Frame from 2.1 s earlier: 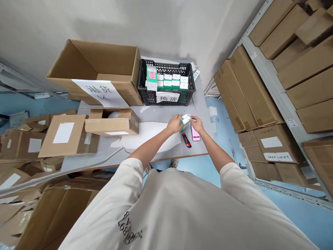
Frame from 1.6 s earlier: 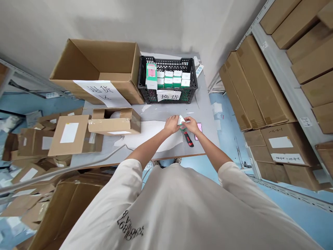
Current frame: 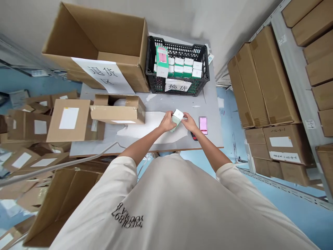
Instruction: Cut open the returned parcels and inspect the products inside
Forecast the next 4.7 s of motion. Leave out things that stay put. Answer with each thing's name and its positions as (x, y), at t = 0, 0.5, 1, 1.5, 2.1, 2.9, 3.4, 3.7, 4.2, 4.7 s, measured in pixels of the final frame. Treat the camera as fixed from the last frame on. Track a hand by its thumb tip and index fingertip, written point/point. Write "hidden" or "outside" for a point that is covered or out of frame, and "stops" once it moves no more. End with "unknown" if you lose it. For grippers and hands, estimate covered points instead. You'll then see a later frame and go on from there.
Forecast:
green and white product box: (177, 117) (174, 126) (174, 125) (175, 127) (172, 127) (173, 128) (171, 128) (170, 128) (172, 126) (168, 127)
light green bottle: hidden hidden hidden hidden hidden (174, 126) (172, 125) (173, 125) (175, 121) (176, 109)
left hand: (175, 124)/(174, 113) (171, 128)/(172, 123) (172, 128)/(172, 119) (171, 130)/(178, 121) (171, 127)/(172, 125) (172, 133)/(173, 120) (171, 133)/(172, 123) (171, 134)/(173, 123) (174, 130)/(173, 120) (176, 120)/(174, 107)
right hand: (180, 120)/(181, 113) (175, 131)/(174, 120) (180, 115)/(183, 110) (175, 125)/(175, 119) (174, 126)/(173, 123) (181, 128)/(177, 129) (173, 128)/(174, 127) (173, 129)/(173, 124) (177, 121)/(180, 112) (181, 99)/(188, 91)

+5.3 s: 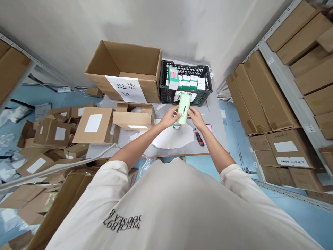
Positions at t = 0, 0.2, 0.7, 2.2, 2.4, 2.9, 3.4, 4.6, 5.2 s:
green and white product box: (177, 125) (177, 125) (177, 125) (177, 125) (177, 125) (177, 125) (177, 125) (177, 118) (179, 124)
light green bottle: (184, 108) (184, 109) (183, 111) (183, 113) (181, 113) (180, 115) (183, 118) (192, 117) (194, 110)
left hand: (183, 113)/(182, 106) (181, 112)/(181, 107) (183, 115)/(182, 107) (186, 115)/(183, 109) (185, 113)/(183, 112) (184, 118)/(180, 111) (182, 127)/(183, 115) (178, 122)/(175, 110) (178, 122)/(181, 116)
right hand: (187, 109)/(184, 108) (186, 112)/(186, 109) (187, 112)/(186, 109) (184, 112)/(189, 110) (185, 111)/(187, 110) (184, 112)/(185, 108) (182, 119)/(186, 111) (193, 117)/(196, 112) (196, 111)/(200, 104)

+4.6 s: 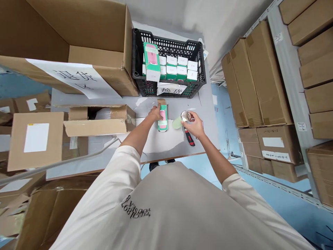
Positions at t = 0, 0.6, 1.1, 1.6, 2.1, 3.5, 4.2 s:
green and white product box: (162, 117) (165, 128) (164, 133) stops
light green bottle: (181, 120) (183, 113) (177, 115) (171, 123) (169, 127) hidden hidden
left hand: (165, 120)/(160, 105) (164, 123)/(168, 116) (160, 127)/(163, 128) (160, 133)/(162, 128) (163, 134)/(164, 126) (160, 130)/(161, 126) (161, 134)/(163, 128)
right hand: (181, 121)/(186, 112) (186, 115)/(191, 104) (181, 114)/(187, 102) (172, 122)/(178, 112) (168, 128)/(172, 117) (173, 130)/(170, 125) (169, 136)/(168, 130)

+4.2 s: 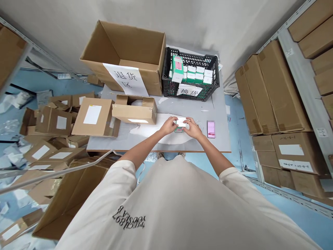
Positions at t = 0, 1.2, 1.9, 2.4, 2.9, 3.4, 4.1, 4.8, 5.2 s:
green and white product box: (181, 125) (191, 100) (190, 67) (187, 67) (187, 71) stops
opened cardboard parcel: (135, 110) (135, 110) (135, 110) (135, 110) (135, 110) (138, 109) (146, 109) (118, 78) (60, 85)
left hand: (177, 126)/(178, 121) (173, 120)/(178, 118) (169, 114)/(173, 112) (169, 115)/(172, 113) (154, 118)/(157, 115) (123, 145)/(126, 139) unknown
right hand: (183, 128)/(183, 124) (196, 110)/(196, 105) (190, 76)/(189, 71) (186, 84)/(184, 82) (166, 101)/(163, 100) (135, 129)/(134, 129) (150, 117)/(152, 114) (123, 94)/(118, 85) (52, 100)/(42, 88)

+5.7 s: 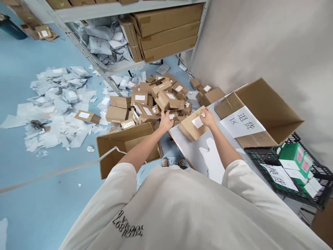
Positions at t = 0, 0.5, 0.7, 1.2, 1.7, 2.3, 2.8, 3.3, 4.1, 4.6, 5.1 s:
sealed cardboard parcel with white labels: (195, 124) (196, 123) (197, 125) (215, 145) (234, 175) (231, 173) (246, 169) (238, 170) (242, 174) (231, 175) (239, 176)
left hand: (172, 121)/(170, 111) (183, 130)/(181, 122) (185, 131)/(182, 120) (203, 142)/(205, 130) (225, 167)/(230, 156) (229, 161)/(232, 149) (237, 158)/(236, 150) (232, 160)/(233, 148) (237, 157)/(235, 150) (226, 165)/(227, 153) (241, 162)/(241, 151)
right hand: (200, 116)/(199, 111) (205, 120)/(205, 115) (208, 124)/(208, 119) (226, 154)/(228, 150) unknown

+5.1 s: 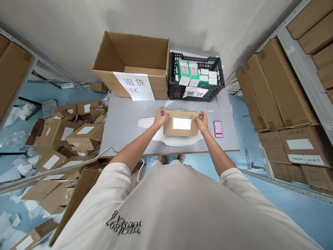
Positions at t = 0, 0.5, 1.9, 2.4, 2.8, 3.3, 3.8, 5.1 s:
sealed cardboard parcel with white labels: (181, 123) (181, 119) (155, 117) (181, 117) (184, 118) (166, 116) (163, 121) (174, 123)
left hand: (168, 115)/(163, 106) (167, 124)/(165, 117) (143, 121)/(148, 117) (172, 120)/(175, 118) (176, 121)/(180, 120) (159, 119)/(161, 114) (147, 127)/(149, 121) (162, 131)/(162, 125)
right hand: (196, 117)/(200, 111) (194, 125)/(197, 120) (164, 123)/(167, 116) (191, 121)/(193, 114) (194, 121)/(195, 116) (173, 123)/(174, 120) (173, 127)/(175, 122) (208, 137)/(208, 135)

